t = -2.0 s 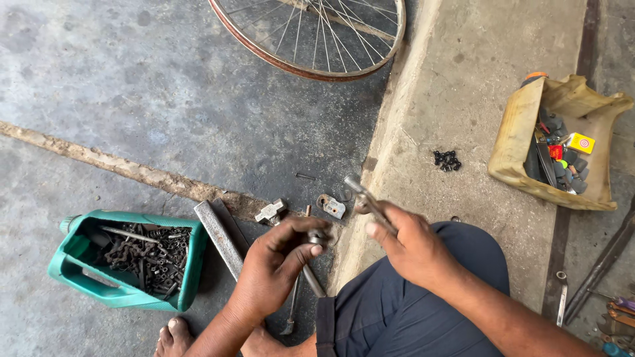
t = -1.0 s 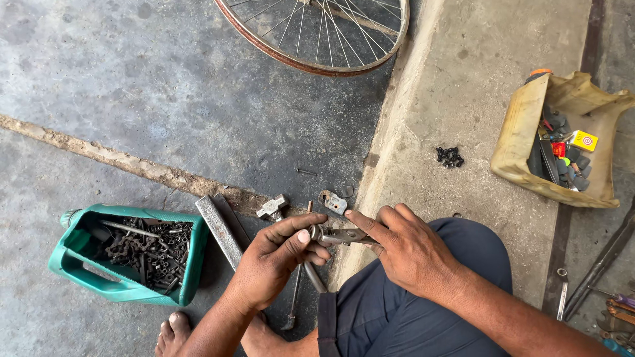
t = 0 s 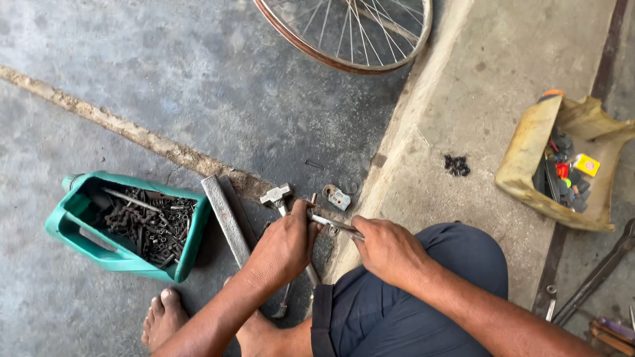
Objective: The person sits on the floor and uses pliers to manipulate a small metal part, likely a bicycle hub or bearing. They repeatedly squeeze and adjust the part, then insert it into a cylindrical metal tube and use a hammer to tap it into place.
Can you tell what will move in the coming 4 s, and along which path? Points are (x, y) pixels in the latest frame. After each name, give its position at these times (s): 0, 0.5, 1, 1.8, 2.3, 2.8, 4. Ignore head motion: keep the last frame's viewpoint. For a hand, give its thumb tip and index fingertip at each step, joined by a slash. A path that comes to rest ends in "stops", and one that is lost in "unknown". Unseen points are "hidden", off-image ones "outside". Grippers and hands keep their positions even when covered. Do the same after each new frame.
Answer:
metal pliers: (339, 225) (328, 224) (335, 231) (352, 237) (392, 221) (376, 216) (359, 237)
small round metal bearing part: (310, 214) (298, 210) (305, 220) hidden hidden (359, 189) (327, 239)
left hand: (316, 225)/(306, 213) (312, 226)/(292, 222) (309, 231)/(292, 230) (330, 230)/(309, 232) (375, 210)/(357, 210) (362, 201)/(362, 170) (321, 252)/(332, 229)
right hand: (359, 239)/(361, 235) (340, 234)/(346, 231) (349, 246)/(352, 240) (355, 249)/(363, 254) (393, 235)/(401, 247) (375, 231)/(376, 254) (368, 235)/(370, 205)

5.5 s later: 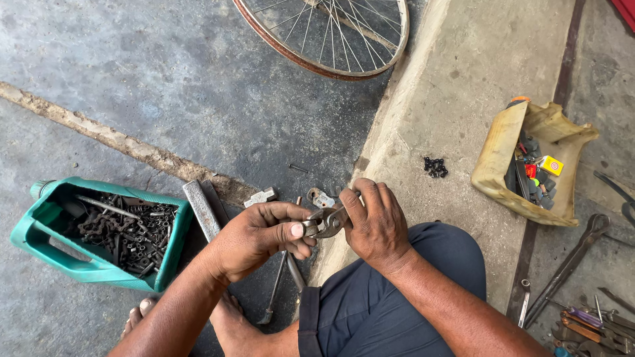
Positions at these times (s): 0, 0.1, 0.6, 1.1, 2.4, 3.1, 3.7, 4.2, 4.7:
left hand: (298, 224)/(312, 220) (300, 226)/(313, 222) (297, 222)/(311, 215) (300, 227)/(312, 214) (302, 235)/(309, 223) (302, 231)/(309, 224) (307, 237)/(313, 232) (312, 233)/(314, 225) (308, 227)/(308, 224)
right hand: (346, 209)/(344, 191) (345, 209)/(345, 191) (351, 205)/(339, 173) (349, 203)/(341, 178) (344, 215)/(335, 192) (338, 209)/(326, 183) (347, 222)/(338, 202) (345, 207)/(340, 184) (340, 209)/(328, 181)

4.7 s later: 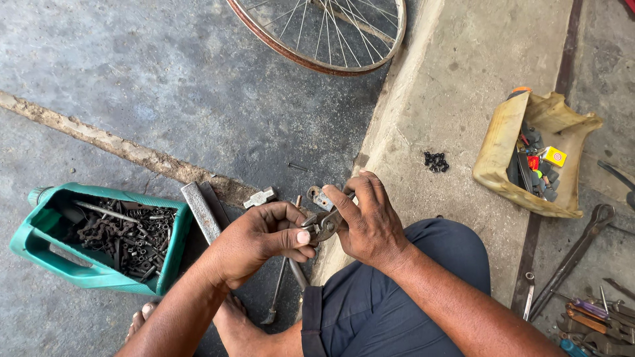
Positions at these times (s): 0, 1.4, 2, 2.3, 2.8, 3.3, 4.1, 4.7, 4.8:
metal pliers: (332, 222) (337, 219) (341, 229) (342, 235) (342, 230) (334, 220) stops
small round metal bearing part: (311, 232) (315, 230) (324, 239) (328, 247) (325, 244) (311, 227) (310, 224) stops
left hand: (307, 232)/(306, 229) (308, 233)/(315, 222) (319, 248)/(325, 234) (322, 256)/(327, 243) (321, 252)/(328, 238) (306, 229)/(317, 218) (305, 227)/(310, 222) (297, 224)/(312, 217) (297, 223)/(310, 217)
right hand: (339, 211)/(326, 184) (348, 207)/(336, 177) (348, 211)/(345, 195) (336, 219)/(346, 208) (339, 214)/(346, 205) (347, 205)/(338, 182) (348, 218)/(342, 201) (347, 212)/(338, 189) (347, 212)/(341, 191)

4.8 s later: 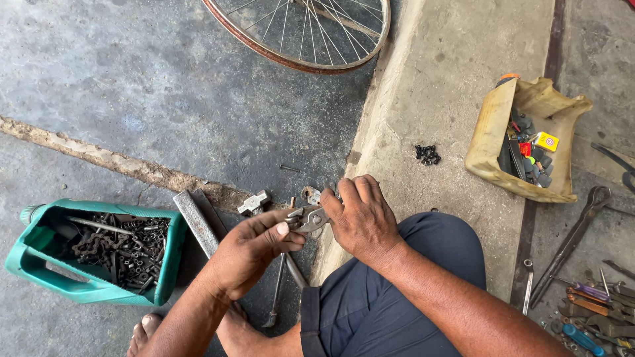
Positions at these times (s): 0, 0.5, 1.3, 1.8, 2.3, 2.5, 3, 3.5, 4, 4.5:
right hand: (333, 210)/(325, 189) (334, 211)/(329, 202) (331, 211)/(327, 196) (334, 213)/(332, 208) (333, 210)/(320, 186) (335, 210)/(323, 183) (337, 206)/(334, 201) (340, 211)/(336, 208) (339, 211)/(325, 190) (334, 212)/(324, 187)

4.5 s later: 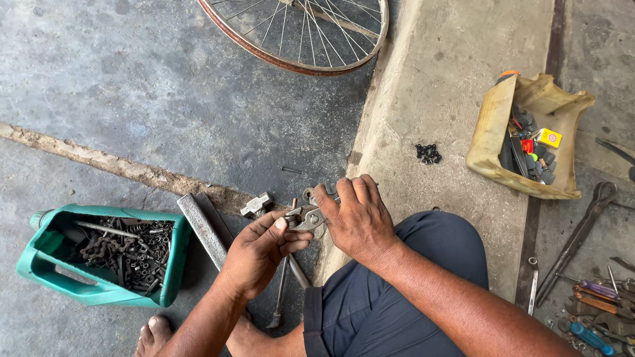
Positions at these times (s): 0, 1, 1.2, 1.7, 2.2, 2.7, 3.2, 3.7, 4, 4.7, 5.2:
metal pliers: (316, 218) (316, 220) (318, 221) (341, 188) (337, 179) (312, 203) (310, 212) (305, 221) (316, 208) (395, 198) (449, 192)
small round metal bearing part: (292, 221) (291, 220) (292, 221) (283, 218) (283, 210) (281, 211) (284, 216) (282, 222) (285, 212) (300, 222) (291, 178)
left hand: (281, 218)/(298, 216) (282, 218)/(293, 218) (283, 219)/(294, 220) (277, 221)/(287, 206) (278, 213)/(282, 192) (281, 224)/(275, 208) (284, 228)/(276, 216) (282, 232)/(275, 222) (280, 222)/(276, 211) (312, 229)/(309, 218) (268, 187)/(272, 188)
right hand: (329, 210)/(318, 186) (328, 210)/(317, 189) (333, 212)/(327, 199) (337, 199)/(346, 187) (333, 200)/(332, 196) (337, 205)/(308, 177) (332, 210)/(301, 184) (324, 224)/(299, 192) (335, 199)/(311, 177) (415, 190)/(406, 169) (295, 179)/(288, 170)

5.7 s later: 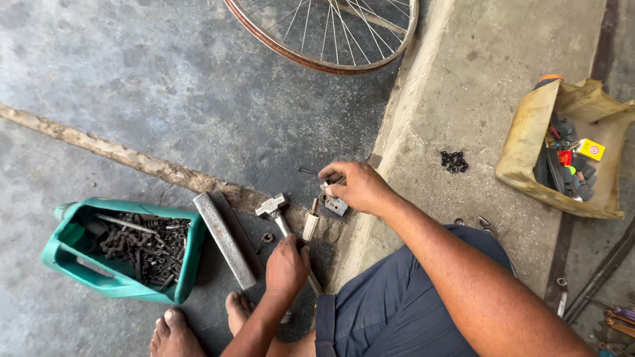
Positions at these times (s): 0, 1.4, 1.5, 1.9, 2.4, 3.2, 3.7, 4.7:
small round metal bearing part: (325, 185) (292, 229) (293, 228) (287, 233) (287, 241) (234, 225) (231, 238) (241, 226)
metal rod with whitish cylindrical tube: (303, 250) (247, 264) (248, 264) (244, 270) (236, 303) (184, 256) (162, 285) (180, 270)
left hand: (304, 245)/(298, 241) (280, 238)/(280, 227) (282, 238)/(282, 228) (280, 241)/(279, 233) (291, 252)/(283, 233) (253, 233)/(243, 214) (251, 242)/(242, 230) (250, 237)/(244, 226)
right hand: (327, 189)/(321, 177) (298, 240)/(287, 218) (299, 238)/(290, 216) (287, 244)/(284, 224) (291, 253)/(281, 228) (230, 230)/(230, 213) (231, 236)/(223, 223) (238, 244)/(229, 219)

